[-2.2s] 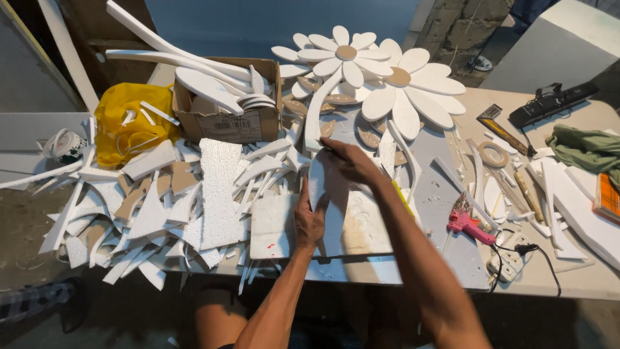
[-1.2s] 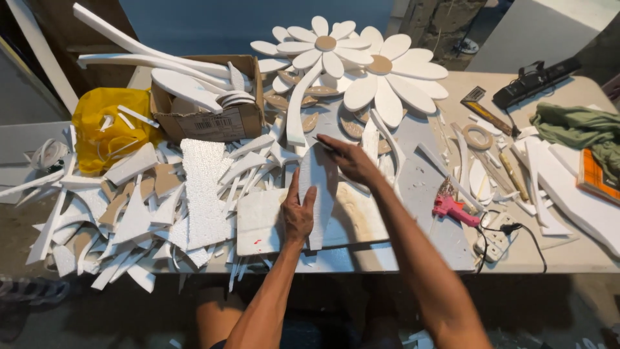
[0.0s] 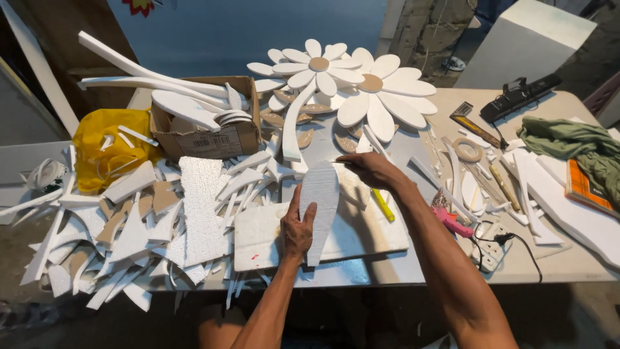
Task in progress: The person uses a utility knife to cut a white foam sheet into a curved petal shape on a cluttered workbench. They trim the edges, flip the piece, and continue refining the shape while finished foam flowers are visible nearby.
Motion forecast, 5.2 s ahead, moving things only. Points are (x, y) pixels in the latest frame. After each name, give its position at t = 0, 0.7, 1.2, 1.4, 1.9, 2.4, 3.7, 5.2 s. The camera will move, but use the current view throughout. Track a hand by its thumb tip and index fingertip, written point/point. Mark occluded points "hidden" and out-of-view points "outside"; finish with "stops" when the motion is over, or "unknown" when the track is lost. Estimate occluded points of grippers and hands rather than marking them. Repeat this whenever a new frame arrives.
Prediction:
white foam petal: (319, 208) (322, 211) (321, 209) (320, 210) (311, 205) (298, 202) (323, 213) (321, 208)
small dark sandpaper piece: (347, 164) (327, 162) (348, 165) (326, 165) (333, 202) (317, 192) (328, 142) (302, 183)
left hand: (313, 204)/(301, 183) (317, 206)/(305, 185) (316, 205)/(304, 184) (312, 203)/(301, 183) (305, 203)/(291, 186) (296, 198)/(277, 188) (321, 209)/(313, 188) (318, 208)/(316, 207)
right hand: (344, 169)/(336, 163) (328, 165)/(318, 146) (344, 168)/(338, 156) (329, 171)/(318, 154) (326, 207)/(327, 190) (311, 197)/(316, 184) (328, 148)/(319, 134) (304, 189)/(294, 175)

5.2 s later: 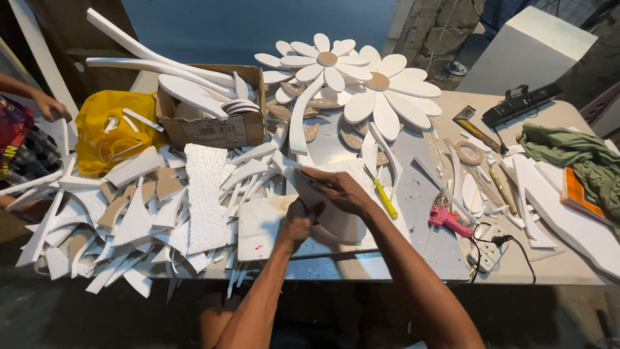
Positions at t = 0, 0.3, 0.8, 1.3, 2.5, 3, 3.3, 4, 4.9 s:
white foam petal: (325, 204) (325, 204) (315, 200) (304, 193) (320, 236) (320, 242) (322, 236) stops
small dark sandpaper piece: (310, 177) (324, 188) (346, 205) hidden (333, 183) (321, 185) (334, 187) (324, 186) (350, 178)
left hand: (322, 203)/(319, 202) (324, 199)/(318, 206) (306, 199)/(303, 198) (295, 199)/(291, 194) (328, 209)/(326, 200) stops
right hand: (312, 183)/(302, 169) (378, 201)/(370, 193) (348, 217)/(347, 198) (339, 203)/(337, 185) (334, 185)/(332, 186) (323, 195)/(312, 177) (338, 195)/(326, 184) (331, 198)/(318, 183) (348, 184)/(338, 175)

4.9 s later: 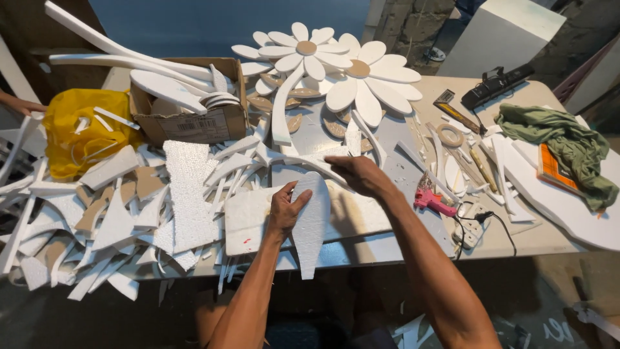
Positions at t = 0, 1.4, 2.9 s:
white foam petal: (310, 222) (310, 216) (317, 187)
small dark sandpaper piece: (335, 165) (347, 187) (351, 188)
left hand: (314, 192)/(311, 184) (300, 188)/(298, 173) (303, 195)/(297, 190)
right hand: (333, 171)/(324, 162) (359, 171)/(371, 160) (343, 194)/(339, 207)

